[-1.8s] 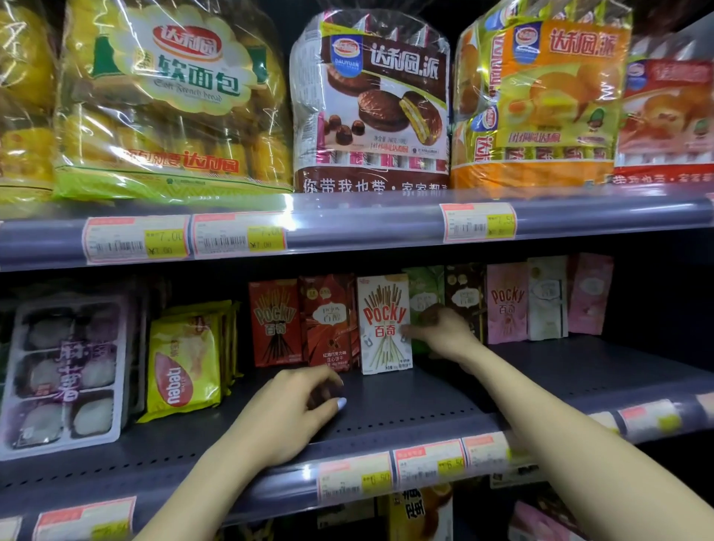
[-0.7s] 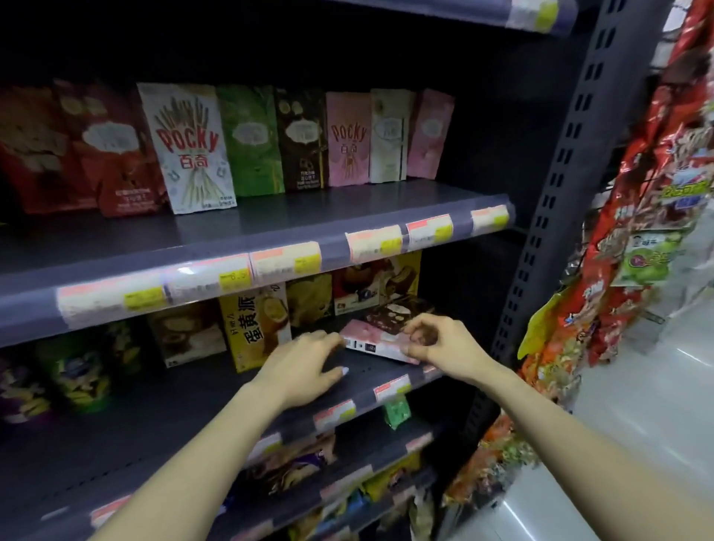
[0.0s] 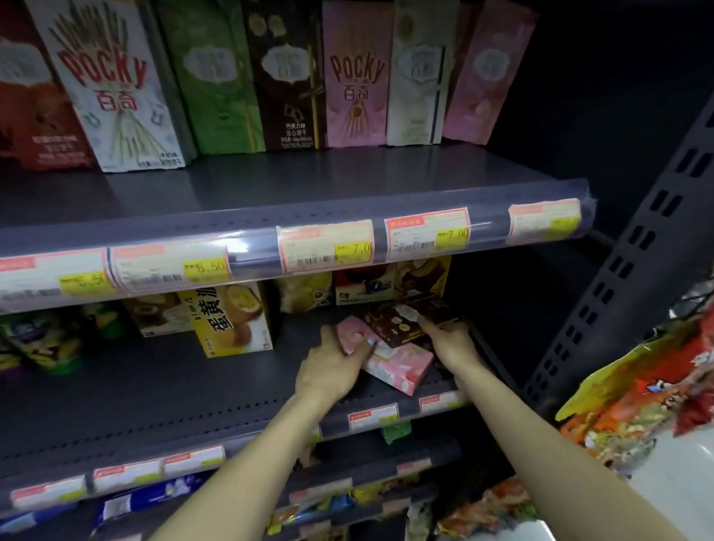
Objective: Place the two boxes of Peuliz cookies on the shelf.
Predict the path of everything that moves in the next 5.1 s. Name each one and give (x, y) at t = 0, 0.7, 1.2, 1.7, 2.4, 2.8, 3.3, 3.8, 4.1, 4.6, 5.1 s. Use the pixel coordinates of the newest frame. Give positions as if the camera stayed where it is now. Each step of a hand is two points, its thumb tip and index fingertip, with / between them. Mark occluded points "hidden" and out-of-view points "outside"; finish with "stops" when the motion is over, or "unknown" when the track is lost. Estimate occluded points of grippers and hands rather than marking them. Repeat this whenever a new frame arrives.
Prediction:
pink Pejoy cookie box: (385, 355) (369, 355) (331, 350) (308, 373) (295, 392) (298, 322) (280, 187) (303, 77) (304, 93) (193, 102) (154, 112)
brown Pejoy cookie box: (408, 319) (405, 320) (377, 309) (342, 342) (340, 385) (364, 320) (366, 160) (438, 71) (477, 62) (441, 88) (329, 70)
left hand: (372, 337)/(333, 329) (358, 353)/(316, 327) (324, 345)/(303, 317) (304, 370)/(286, 338) (266, 377)/(284, 337) (236, 258)/(281, 260) (241, 184)/(306, 75) (286, 90)/(291, 18) (292, 103)/(287, 39) (195, 141)/(173, 88) (138, 150)/(119, 95)
right hand: (415, 314)/(437, 319) (410, 324)/(428, 328) (379, 330)/(409, 326) (361, 344)/(420, 330) (354, 374)/(352, 351) (386, 333)/(371, 295) (395, 155)/(380, 151) (461, 46)/(447, 78) (493, 55)/(489, 68) (448, 81)/(452, 82) (343, 76)/(355, 69)

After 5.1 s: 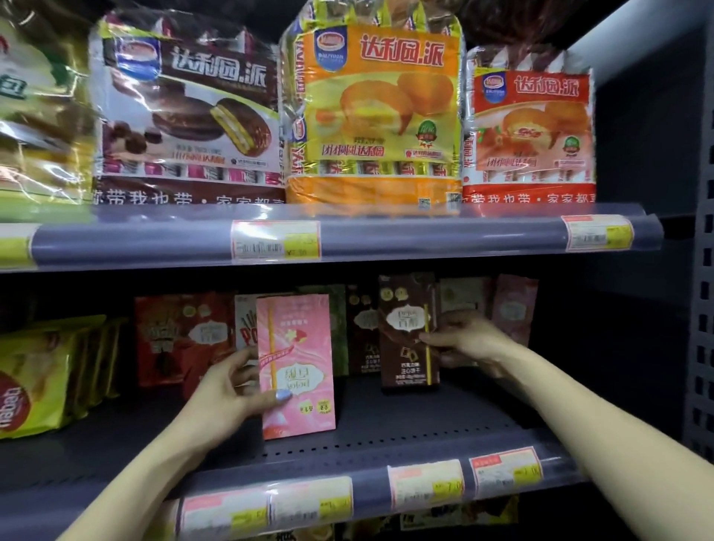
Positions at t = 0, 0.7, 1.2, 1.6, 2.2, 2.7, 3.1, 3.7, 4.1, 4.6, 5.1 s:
pink Pejoy cookie box: (296, 366) (297, 366) (297, 366) (319, 357) (455, 356) (471, 334) (516, 328) (521, 325) (525, 324) (516, 323) (511, 323)
brown Pejoy cookie box: (407, 332) (371, 333) (373, 332) stops
left hand: (292, 400)/(283, 361) (289, 397)/(281, 359) (289, 396)/(283, 361) (310, 388)/(303, 352) (388, 339)/(376, 324) (441, 365)/(432, 356) (430, 415)/(415, 387) (417, 412)/(409, 394) (421, 413)/(413, 396) stops
right hand: (418, 337)/(423, 329) (383, 340)/(392, 341) (379, 338)/(401, 329) (369, 362)/(374, 349) (496, 325)/(489, 326) (479, 333)/(472, 319) (524, 345)/(530, 325) (533, 334)/(542, 320) (499, 339)/(542, 323) (491, 333)/(524, 315) (502, 331)/(514, 309)

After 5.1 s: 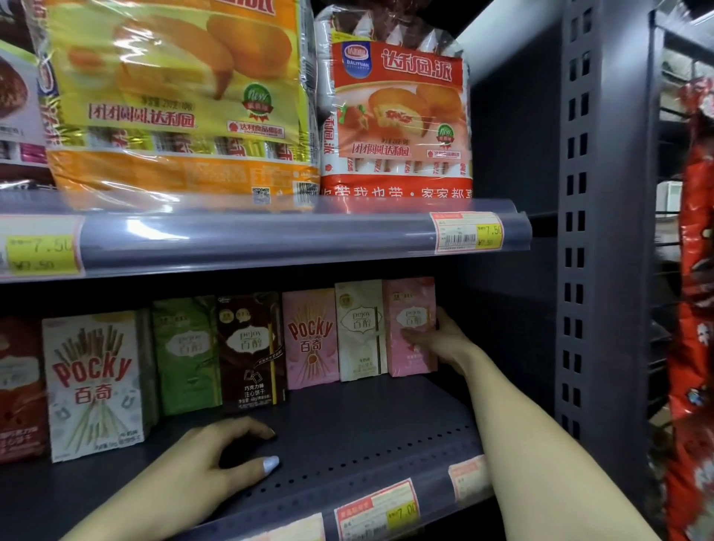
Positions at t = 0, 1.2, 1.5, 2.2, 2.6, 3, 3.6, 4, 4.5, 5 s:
right hand: (401, 337)/(414, 312) (403, 326)/(415, 311) (405, 325)/(413, 307) (404, 319)/(406, 317) (408, 316)/(410, 315) (405, 317)/(409, 311) (411, 312)/(412, 306) (406, 312)/(417, 313) (406, 299)/(430, 303) (404, 353)/(445, 336)

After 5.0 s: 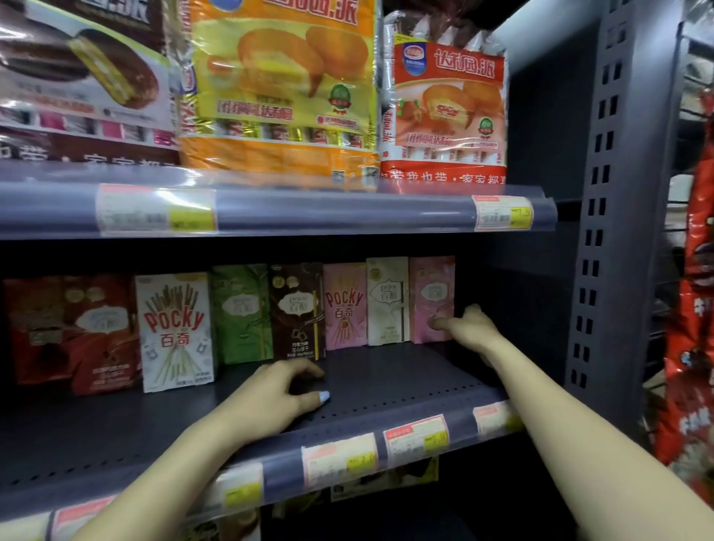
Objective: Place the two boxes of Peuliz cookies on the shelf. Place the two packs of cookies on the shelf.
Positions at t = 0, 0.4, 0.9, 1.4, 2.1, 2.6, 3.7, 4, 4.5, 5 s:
left hand: (330, 392)/(327, 369) (255, 404)/(261, 370) outside outside unknown
right hand: (430, 321)/(467, 309) (350, 350)/(359, 341) (91, 424)/(109, 398) outside unknown

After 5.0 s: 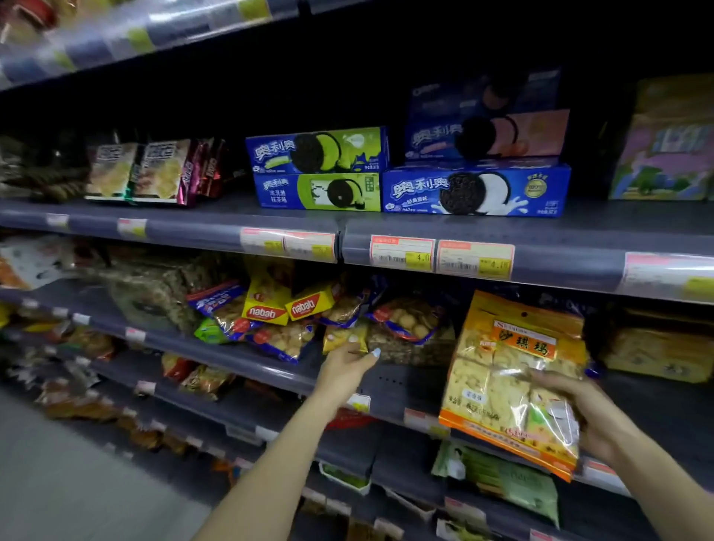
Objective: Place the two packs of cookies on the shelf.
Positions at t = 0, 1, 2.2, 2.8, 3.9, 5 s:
orange bag of sachima: (515, 382) (601, 366) (554, 367) (550, 366) (550, 371) (547, 373)
nut sachima pack with brown and green label: (413, 346) (413, 346) (412, 330) (417, 329) (432, 329) (412, 333)
blue-edged bag of round biscuits: (408, 318) (497, 348) (493, 353) stops
left hand: (379, 348)/(364, 344) (508, 389)/(501, 379) (402, 330)/(360, 331) (406, 324)/(356, 336) (433, 321)/(400, 344) (436, 336)/(370, 310)
right hand: (528, 374)/(517, 368) (619, 341)/(608, 344) (571, 354)/(557, 349) (565, 353)/(557, 347) (570, 359)/(559, 352) (565, 363)/(550, 355)

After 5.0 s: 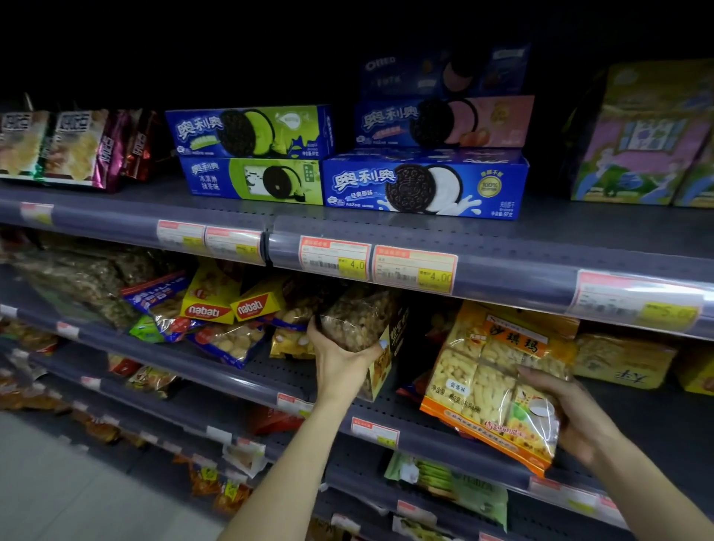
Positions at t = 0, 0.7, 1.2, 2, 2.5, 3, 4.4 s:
orange bag of sachima: (500, 383) (485, 380) (359, 391) (179, 339) (88, 301) (77, 307) hidden
nut sachima pack with brown and green label: (366, 335) (327, 330) (210, 394) (70, 366) (13, 337) outside hidden
left hand: (386, 343)/(319, 312) (303, 326)/(284, 315) (142, 388)/(149, 379) outside/(11, 363) outside outside unknown
right hand: (517, 374)/(505, 363) (499, 370)/(489, 360) (361, 380)/(364, 376) (161, 332)/(198, 313) (68, 299)/(113, 289) (86, 301)/(83, 293) unknown

